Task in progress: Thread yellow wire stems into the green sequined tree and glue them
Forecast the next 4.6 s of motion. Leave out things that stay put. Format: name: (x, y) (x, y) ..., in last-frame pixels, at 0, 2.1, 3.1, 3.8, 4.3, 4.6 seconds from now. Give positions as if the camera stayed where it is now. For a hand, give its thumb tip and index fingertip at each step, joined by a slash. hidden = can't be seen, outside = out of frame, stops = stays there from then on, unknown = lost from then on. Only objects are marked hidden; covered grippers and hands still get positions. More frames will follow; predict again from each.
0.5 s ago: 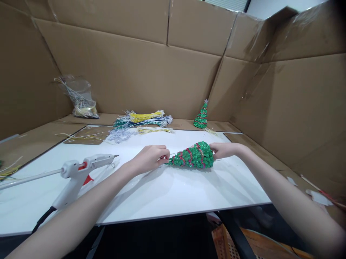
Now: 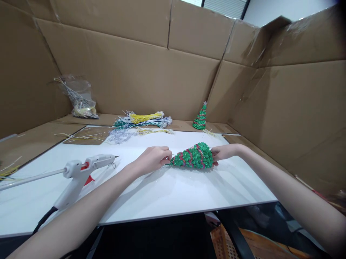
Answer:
green sequined tree with red garland: (195, 157) (195, 157) (186, 164) (181, 167) stops
left hand: (168, 159)/(168, 162) (163, 160)/(166, 164) (152, 170)/(154, 172) (146, 175)/(146, 180) (146, 177)/(144, 185) (147, 179)/(147, 184)

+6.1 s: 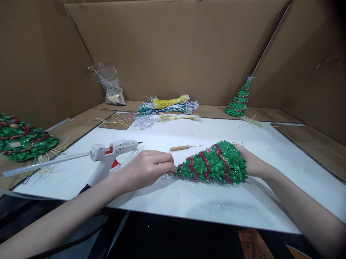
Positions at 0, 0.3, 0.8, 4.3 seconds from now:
green sequined tree with red garland: (217, 164) (217, 165) (217, 165) (207, 171)
white hot glue gun with red trigger: (108, 155) (108, 155) (108, 155) (118, 203)
left hand: (169, 165)/(174, 173) (170, 164)/(173, 172) (170, 167)/(172, 170) (132, 204)/(121, 215)
right hand: (220, 171)/(225, 169) (219, 171)/(216, 164) (219, 170)/(219, 166) (216, 179)/(229, 185)

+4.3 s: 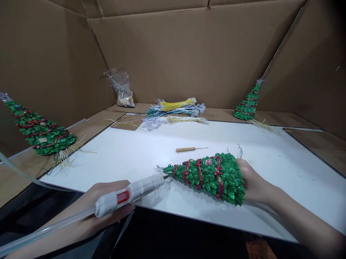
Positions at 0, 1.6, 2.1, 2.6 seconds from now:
white hot glue gun with red trigger: (124, 199) hidden hidden (128, 206)

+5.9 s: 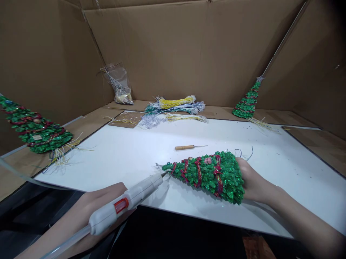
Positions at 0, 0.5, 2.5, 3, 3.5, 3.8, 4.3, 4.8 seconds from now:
green sequined tree with red garland: (209, 174) (208, 173) (212, 174) (212, 174) (215, 176) stops
white hot glue gun with red trigger: hidden (106, 171) (109, 157) stops

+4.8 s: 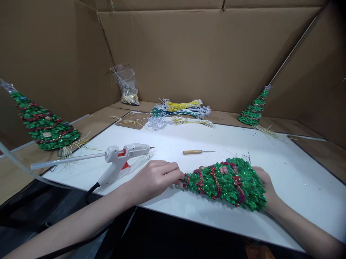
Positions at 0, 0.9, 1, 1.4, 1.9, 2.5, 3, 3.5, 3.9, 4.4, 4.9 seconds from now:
left hand: (179, 175)/(181, 182) (175, 173)/(179, 184) (174, 173)/(178, 184) (173, 175)/(179, 185) (174, 175)/(179, 185) (180, 176)/(181, 185) (184, 180)/(185, 180) (185, 181)/(188, 182) (186, 181)/(188, 182) (187, 178)/(188, 178) (188, 177)/(187, 178)
right hand: (238, 182)/(254, 189) (236, 182)/(250, 192) (235, 181)/(248, 191) (237, 182)/(245, 190) (237, 181)/(246, 191) (237, 181)/(247, 190) (235, 181)/(245, 190) (235, 182)/(246, 193) (233, 182)/(251, 194) (232, 179)/(243, 187) (233, 180)/(240, 186)

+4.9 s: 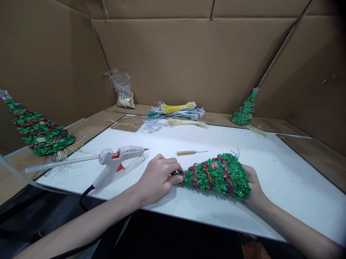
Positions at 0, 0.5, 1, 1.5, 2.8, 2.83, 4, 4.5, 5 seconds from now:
left hand: (182, 176)/(182, 178) (182, 176)/(182, 177) (179, 175)/(183, 173) (172, 174)/(180, 171) (175, 178)/(182, 171) stops
right hand: (225, 177)/(231, 183) (226, 178)/(229, 178) (226, 177)/(230, 180) (224, 178)/(229, 178) (224, 179)/(226, 173) (224, 179)/(226, 174) (226, 177)/(231, 178) (227, 177)/(230, 177) (226, 178)/(233, 179)

